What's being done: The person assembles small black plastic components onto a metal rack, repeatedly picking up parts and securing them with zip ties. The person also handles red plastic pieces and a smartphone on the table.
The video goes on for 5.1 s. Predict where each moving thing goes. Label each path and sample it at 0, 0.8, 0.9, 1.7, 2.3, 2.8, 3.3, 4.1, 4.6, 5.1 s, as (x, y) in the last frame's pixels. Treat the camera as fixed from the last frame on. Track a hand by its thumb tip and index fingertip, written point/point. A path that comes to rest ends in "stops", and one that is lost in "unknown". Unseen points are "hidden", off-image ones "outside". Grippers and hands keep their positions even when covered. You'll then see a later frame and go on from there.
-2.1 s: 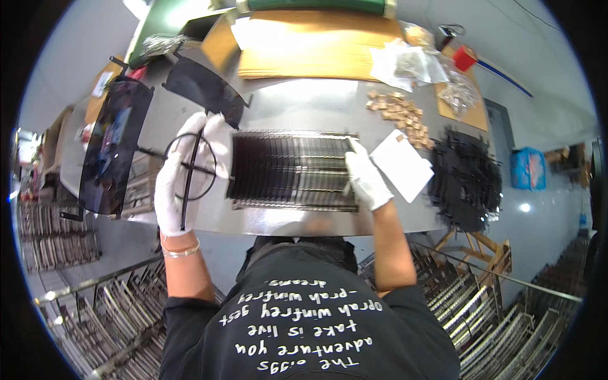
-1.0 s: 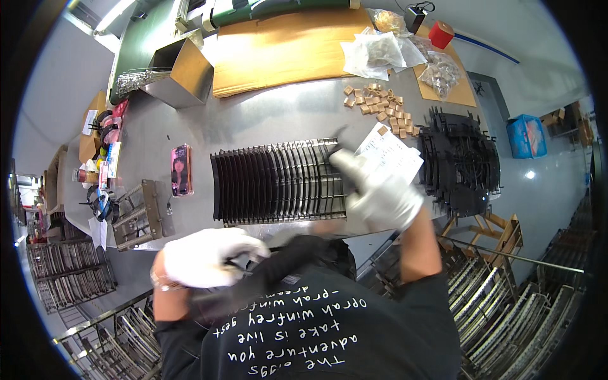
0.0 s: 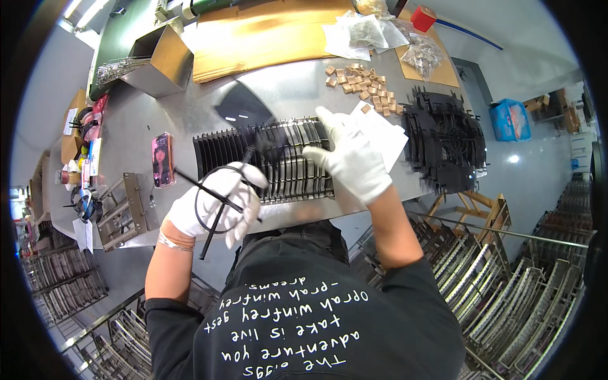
metal rack filled with dark lenses: (271, 160) (271, 160) (271, 160) (271, 160) (271, 160) (271, 160) (271, 160) (278, 150) (274, 152) (283, 173)
thin metal rod: hidden hidden hidden (140, 243) (200, 217) (188, 205) (217, 194) hidden hidden hidden
dark curved visor lens: (249, 116) (335, 149) (336, 147) hidden hidden hidden hidden hidden hidden hidden
left hand: (239, 185)/(263, 189) (123, 105)/(137, 105) (117, 84)/(135, 88) (102, 254)/(109, 253) (179, 224)/(177, 216) (199, 200)/(203, 200) (190, 195)/(203, 198) (222, 188)/(225, 180) (214, 190)/(210, 193) (58, 163)/(63, 155)
right hand: (302, 163)/(313, 121) (334, 140)/(332, 129) (330, 145)/(331, 136) (338, 132)/(346, 110) (219, 173)/(211, 148) (219, 173)/(210, 151) (274, 148)/(262, 125) (323, 120)/(325, 103) (348, 187)/(337, 175) (325, 235)/(320, 226)

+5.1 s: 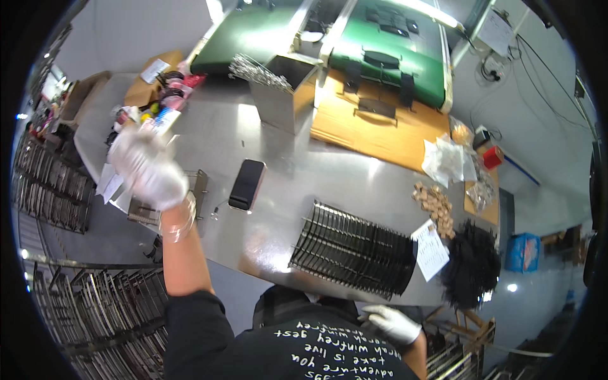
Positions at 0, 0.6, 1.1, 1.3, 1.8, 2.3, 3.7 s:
metal rack filled with dark lenses: (353, 252) (353, 252) (353, 252) (353, 252) (353, 252) (353, 252) (381, 242)
left hand: (142, 131)/(154, 128) (272, 171)/(273, 162) (296, 189)/(298, 198) (295, 191)/(298, 200) (290, 192)/(292, 205) (286, 194)/(292, 196) (316, 261)/(309, 269)
right hand: (369, 313)/(362, 304) (313, 203)/(325, 203) (311, 205)/(320, 203) (341, 215)/(346, 207) (360, 222)/(368, 222) (406, 217)/(401, 229) (367, 243)/(376, 241)

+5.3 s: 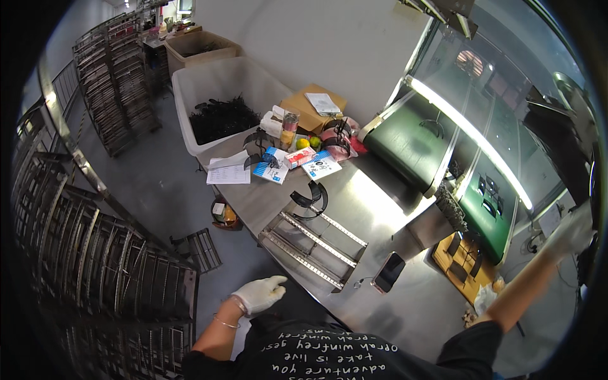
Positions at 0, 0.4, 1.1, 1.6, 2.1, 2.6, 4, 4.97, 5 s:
clear zip bag: (357, 145) (357, 145) (357, 147) (364, 160) (382, 199) (403, 213) (407, 244) (422, 230) (423, 228)
bunch of red plastic pieces: (357, 146) (357, 146) (357, 147) (361, 163) (375, 204) hidden (396, 252) (411, 237) (411, 236)
left hand: (283, 290)/(282, 280) (303, 240)/(303, 246) (346, 154)/(344, 151) (347, 171)/(344, 166) (361, 208)/(359, 196) (386, 226)/(389, 219) (378, 230)/(372, 225) (409, 224)/(402, 221) (411, 222)/(403, 219)
right hand: (560, 225)/(574, 209) (380, 255)/(381, 248) (390, 261)/(387, 256) (394, 269)/(392, 265) (395, 236)/(398, 230) (390, 227)/(393, 221) (411, 251)/(413, 254) (430, 231)/(426, 237) (430, 231)/(426, 237)

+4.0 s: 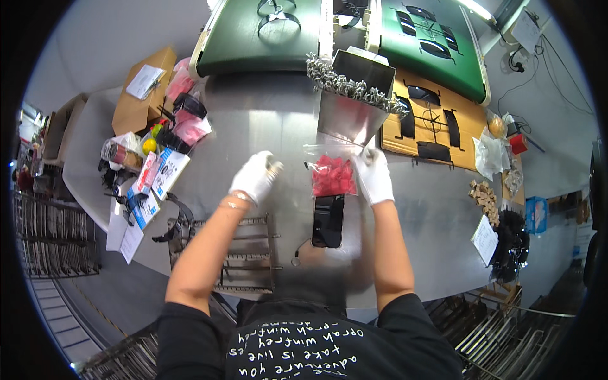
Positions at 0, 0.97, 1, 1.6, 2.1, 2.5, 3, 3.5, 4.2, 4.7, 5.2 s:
clear zip bag: (333, 171) (340, 143) (339, 139) (279, 113) (242, 183) (397, 244) (486, 176) (494, 162) hidden hidden hidden
bunch of red plastic pieces: (333, 177) (339, 149) (338, 147) (327, 156) stops
black plastic ring-and-cross sprue: (430, 123) (430, 123) (430, 123) (430, 123) (430, 123) (430, 123) (430, 123) (430, 123) (437, 126) (439, 248) (430, 305)
left hand: (287, 169)/(279, 163) (324, 134)/(312, 135) (323, 131)/(311, 131) (247, 127)/(256, 132) (216, 194)/(227, 198) (339, 216)/(341, 225) (440, 170)/(445, 173) (485, 149)/(481, 152) (401, 260)/(398, 247) (474, 255)/(464, 209) (486, 280)/(481, 229)
right hand: (354, 161)/(362, 161) (364, 122)/(363, 134) (364, 122)/(363, 133) (376, 161)/(379, 155) (355, 172)/(358, 167) (404, 209)/(400, 208) (486, 158)/(488, 159) (497, 162)/(498, 161) (453, 135)/(457, 127) (434, 275)/(440, 256) unknown

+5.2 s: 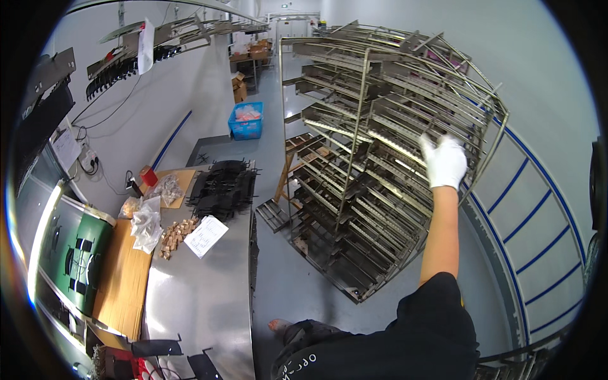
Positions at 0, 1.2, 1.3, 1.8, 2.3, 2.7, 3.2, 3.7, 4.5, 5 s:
black plastic ring-and-cross sprue: (171, 374) outside outside (159, 321) outside outside outside outside outside outside
slotted metal rack: (427, 142) (231, 307) (219, 305) (201, 308) stops
dark curved visor lens: hidden hidden hidden (147, 335) (189, 340) (191, 347) stops
dark curved visor lens: hidden hidden hidden hidden outside (168, 378) (190, 327) (196, 341) stops
dark curved visor lens: hidden hidden hidden hidden outside outside outside (157, 379) (154, 306) (194, 338)
left hand: (153, 322)/(132, 318) outside outside (156, 325)/(128, 322) outside outside outside outside outside outside
right hand: (425, 140)/(439, 144) (200, 287)/(211, 278) (189, 291)/(200, 281) (174, 341)/(164, 338) (188, 339)/(186, 337) (191, 352)/(164, 335) (176, 317)/(191, 331) (184, 345)/(163, 331) (183, 317)/(168, 323) (190, 338)/(188, 333)

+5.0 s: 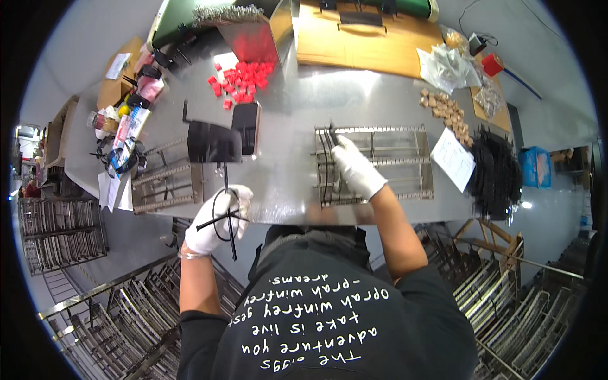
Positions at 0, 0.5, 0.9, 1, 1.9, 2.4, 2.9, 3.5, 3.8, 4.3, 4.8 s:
black plastic ring-and-cross sprue: (229, 215) (237, 225) hidden hidden hidden hidden hidden hidden hidden hidden hidden
black plastic ring-and-cross sprue: outside outside outside outside (361, 4) (385, 36) (199, 141) (318, 164) (231, 166) (231, 179) (274, 209)
dark curved visor lens: (215, 142) (312, 170) (355, 146) (346, 150) hidden hidden (341, 159) stops
dark curved visor lens: (360, 18) (360, 18) (360, 18) (360, 18) (361, 34) (396, 147) (360, 140) (351, 153) (346, 159) stops
dark curved visor lens: hidden hidden hidden hidden hidden hidden (267, 100) (363, 178) (370, 146) (354, 147) (353, 159)
dark curved visor lens: hidden hidden hidden hidden outside outside (163, 64) (320, 62) (219, 95) (234, 100) (398, 150)
dark curved visor lens: hidden hidden hidden hidden hidden hidden (131, 198) (200, 151) (138, 158) (150, 161) (195, 158)
left hand: (226, 190)/(247, 193) (239, 208)/(243, 197) (250, 180)/(247, 162) (301, 181)/(292, 161) (341, 162)/(350, 163) (403, 84)/(388, 28) (185, 132)/(180, 92) (283, 148)/(307, 111) (193, 145)/(228, 113) (214, 157)/(236, 123) (258, 194)/(279, 162)
right hand: (334, 151)/(336, 139) (336, 192)/(322, 153) (365, 135)/(351, 140) (350, 142)/(344, 137) (359, 27)/(369, 28) (385, 87)/(382, 68) (361, 129)/(349, 137) (348, 187)/(334, 141) (382, 128)/(363, 136) (350, 139)/(353, 130) (390, 148)/(369, 144)

